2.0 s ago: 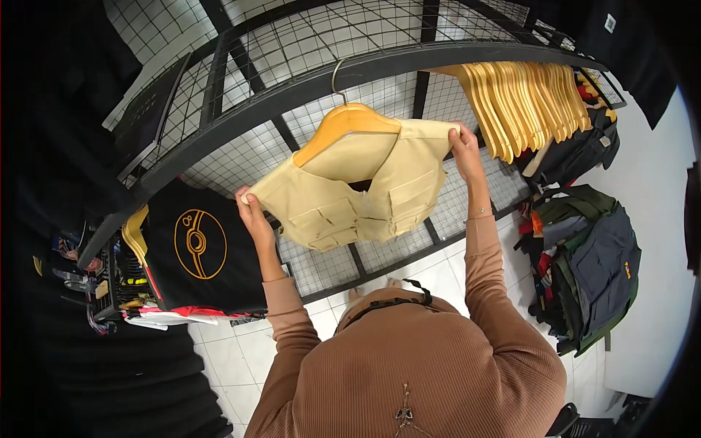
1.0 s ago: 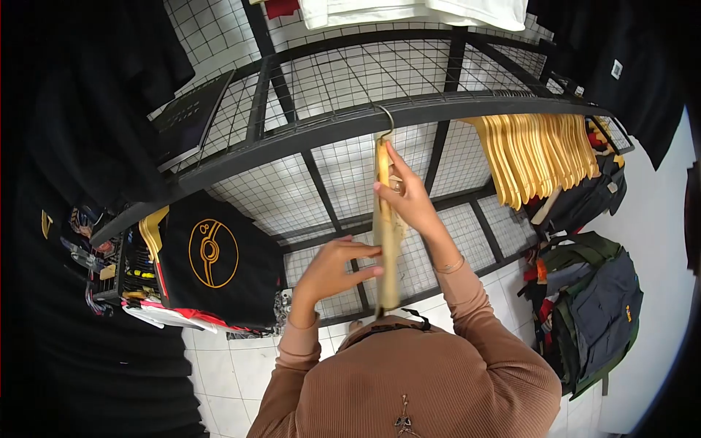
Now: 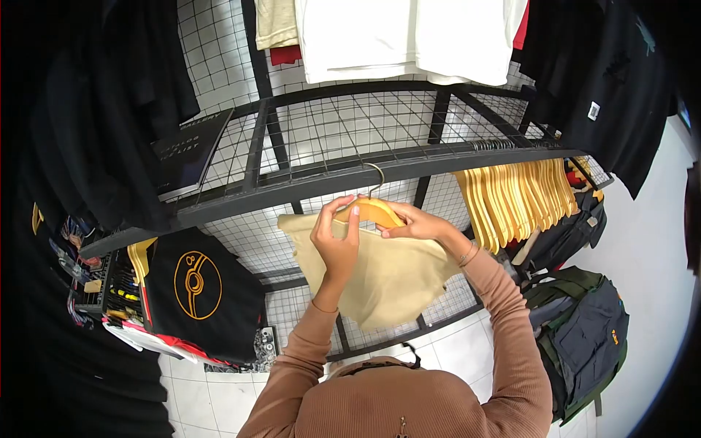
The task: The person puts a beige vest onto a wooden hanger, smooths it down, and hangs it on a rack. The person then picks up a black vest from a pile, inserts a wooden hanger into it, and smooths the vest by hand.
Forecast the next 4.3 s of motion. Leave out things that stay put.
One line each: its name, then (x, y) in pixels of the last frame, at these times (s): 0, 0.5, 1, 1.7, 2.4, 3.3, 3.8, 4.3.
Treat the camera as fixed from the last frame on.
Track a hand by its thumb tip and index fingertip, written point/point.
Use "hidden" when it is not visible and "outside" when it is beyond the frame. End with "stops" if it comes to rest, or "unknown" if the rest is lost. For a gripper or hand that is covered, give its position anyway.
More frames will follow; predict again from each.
beige vest: (378, 272) (382, 264) (325, 310) (145, 295) (131, 281) (172, 287) hidden hidden
wooden hanger: (370, 210) (374, 206) (305, 264) (141, 260) (125, 240) (136, 263) hidden hidden
left hand: (355, 208)/(349, 200) (337, 237)/(323, 220) (300, 262)/(274, 234) (150, 311)/(139, 300) (152, 303)/(141, 286) (222, 293)/(213, 268) (411, 367)/(422, 353) (453, 348)/(456, 336)
right hand: (382, 237)/(364, 204) (383, 241)/(375, 204) (313, 277)/(305, 252) (151, 255)/(151, 236) (140, 254)/(139, 232) (306, 345)/(319, 335) outside outside

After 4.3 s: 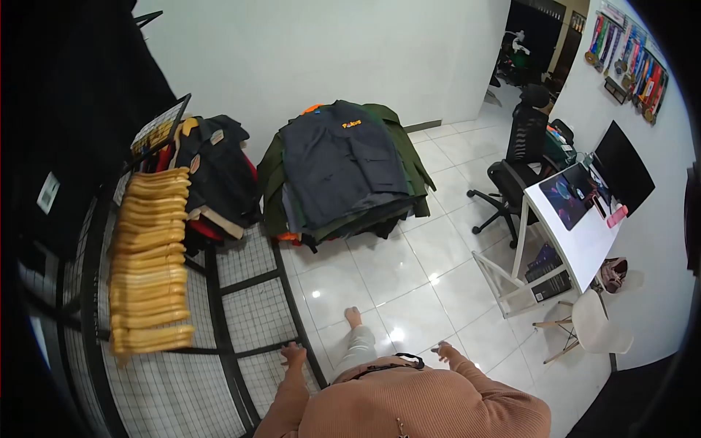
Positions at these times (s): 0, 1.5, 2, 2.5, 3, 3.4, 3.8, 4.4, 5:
black vest with Pokus logo: (342, 159) (340, 153) (347, 167) (348, 173) (350, 177) (346, 163) (347, 149) (371, 185) (312, 338)
left hand: (309, 349)/(296, 341) (315, 196)/(318, 190) (323, 226)/(325, 222) (308, 169)/(303, 163) (292, 145)/(283, 148) (296, 133)/(294, 135) (285, 138)/(285, 131) (327, 187)/(330, 178) (300, 385)/(297, 376)
right hand: (428, 350)/(438, 346) (410, 169)/(410, 167) (433, 190)/(435, 184) (395, 148)/(398, 150) (367, 122)/(371, 126) (361, 105)/(359, 110) (395, 80)/(381, 79) (397, 89)/(380, 76) (254, 258)/(252, 257)

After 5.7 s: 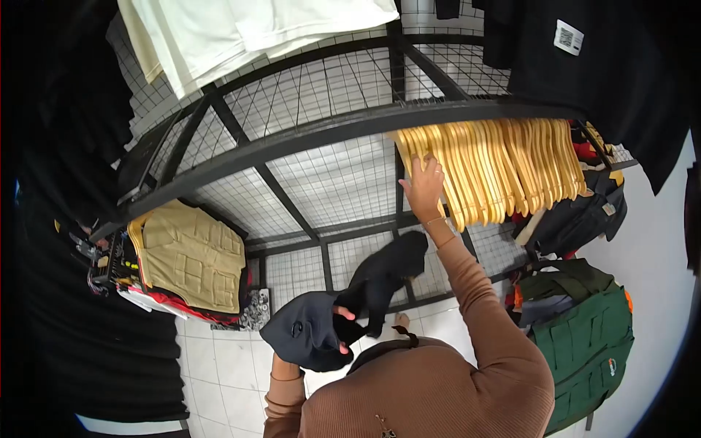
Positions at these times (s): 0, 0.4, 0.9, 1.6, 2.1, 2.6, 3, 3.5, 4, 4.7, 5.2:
black vest with Pokus logo: (345, 307) (316, 277) (286, 256) (275, 261) (309, 296) (310, 338) (337, 344) (332, 348) (268, 321) (254, 235) (258, 225)
wooden hanger: (405, 146) (410, 142) (429, 226) (330, 256) (332, 258) (344, 315) (335, 271) (334, 264) (295, 279) (279, 189) (275, 184)
left hand: (318, 321)/(338, 308) (277, 276)/(303, 272) (275, 243)/(285, 233) (272, 252)/(276, 234) (258, 268)/(257, 249) (260, 317)/(261, 297) (269, 293)/(264, 278) (291, 320)/(293, 299) (263, 305)/(261, 284) (254, 231)/(256, 215) (219, 242)/(228, 228)
right hand: (408, 182)/(417, 165) (419, 173)/(422, 161) (450, 266)/(457, 257) (349, 306)/(336, 294) (398, 297)/(409, 291) (459, 301)/(477, 292) (487, 349)/(490, 340) (383, 374)/(399, 358) (246, 256)/(273, 273) (255, 162)/(262, 170) (272, 179)/(275, 183)

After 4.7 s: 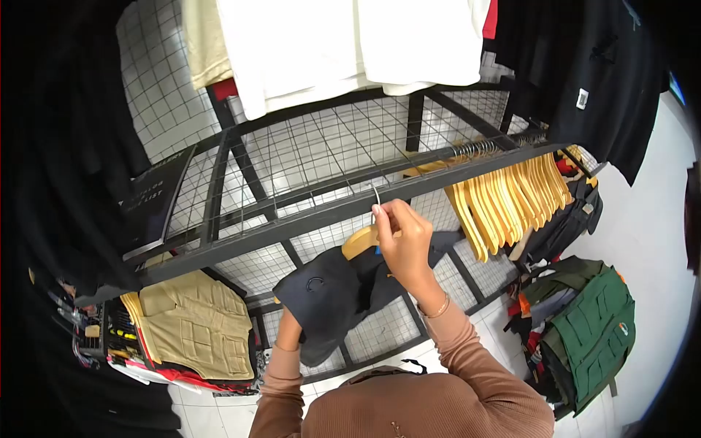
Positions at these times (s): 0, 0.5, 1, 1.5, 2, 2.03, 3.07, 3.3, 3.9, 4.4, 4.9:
black vest with Pokus logo: (350, 290) (342, 279) (369, 298) (365, 305) (376, 302) (375, 301) (365, 290) (370, 287) (375, 295) (401, 305) (361, 311)
left hand: (325, 287)/(323, 269) (274, 306)/(278, 288) (275, 318)/(267, 311) (370, 316)/(373, 315) (366, 316)/(369, 317) (366, 315)/(368, 316) (306, 272)/(298, 260) (308, 276)/(300, 264) (320, 280)/(312, 263) (347, 336)/(344, 312) (337, 349)/(342, 319)
right hand: (377, 207)/(384, 215) (376, 226)/(378, 230) (374, 314)/(372, 311) (379, 312)/(380, 308) (375, 312)/(372, 307) (374, 310)/(371, 306) (421, 259)/(426, 241) (419, 251)/(426, 237) (411, 246)/(418, 231) (396, 333)/(412, 296) (351, 343)/(363, 334)

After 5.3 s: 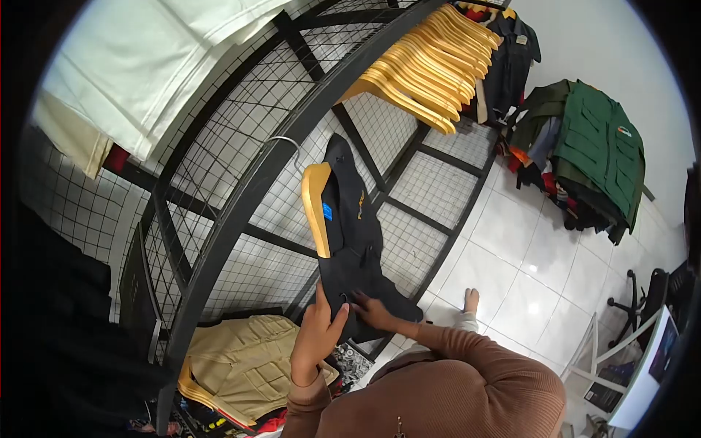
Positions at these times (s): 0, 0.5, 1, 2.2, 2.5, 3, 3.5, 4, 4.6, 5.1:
black vest with Pokus logo: (356, 252) (353, 255) (340, 251) (356, 208) (358, 216) (355, 215) (360, 203) (367, 207) (359, 206) (360, 220)
wooden hanger: (313, 186) (321, 182) (327, 181) (322, 192) (322, 194) (315, 194) (305, 205) (303, 217) (303, 214) (299, 203)
left hand: (346, 306)/(331, 277) (316, 304)/(311, 274) (297, 285)/(293, 260) (320, 217)/(313, 210) (326, 224)/(319, 215) (321, 219)/(311, 221) (328, 240)/(307, 232) (328, 255)/(313, 250) (330, 272)/(315, 254) (338, 283)/(320, 257)
right hand: (350, 302)/(352, 286) (334, 219)/(334, 206) (329, 224)/(322, 221) (335, 208)/(323, 203) (343, 205)/(329, 201) (389, 239)/(391, 232) (423, 239)/(416, 237) (378, 168)/(380, 134) (350, 233)/(358, 193) (342, 279)/(355, 241)

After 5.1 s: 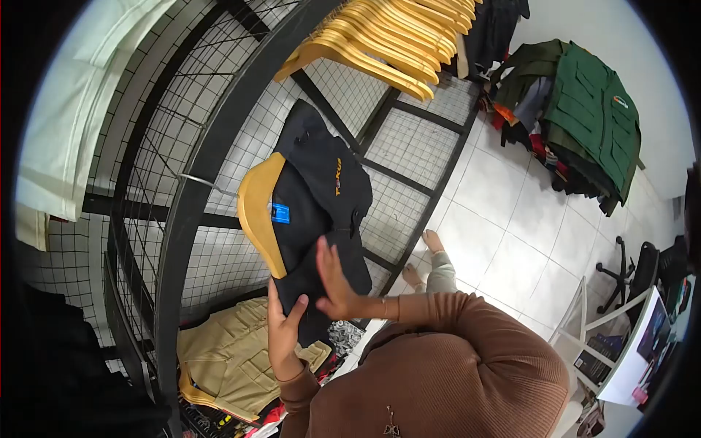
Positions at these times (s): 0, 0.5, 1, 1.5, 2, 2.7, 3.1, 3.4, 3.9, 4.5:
black vest with Pokus logo: (323, 219) (326, 228) (328, 225) (334, 233) (317, 226) (318, 209) (344, 213) (342, 237) stops
wooden hanger: (254, 203) (253, 197) (255, 197) (268, 201) (267, 204) (257, 214) (253, 208) (248, 201) (251, 201) (250, 210)
left hand: (305, 297)/(283, 267) (308, 300)/(285, 266) (304, 305)/(281, 265) (304, 306)/(285, 267) (295, 295)/(275, 263) (240, 264)/(222, 249) (236, 232)/(206, 238) (283, 249)/(238, 244) (327, 302)/(280, 252) (326, 319)/(280, 261)
right hand: (311, 287)/(319, 244) (332, 282)/(344, 244) (354, 229)/(364, 205) (331, 183)/(337, 167) (297, 123)/(302, 123) (340, 106)/(345, 110) (373, 196)/(324, 186) (378, 281)/(331, 235) (358, 286)/(352, 244) (342, 224)/(346, 195)

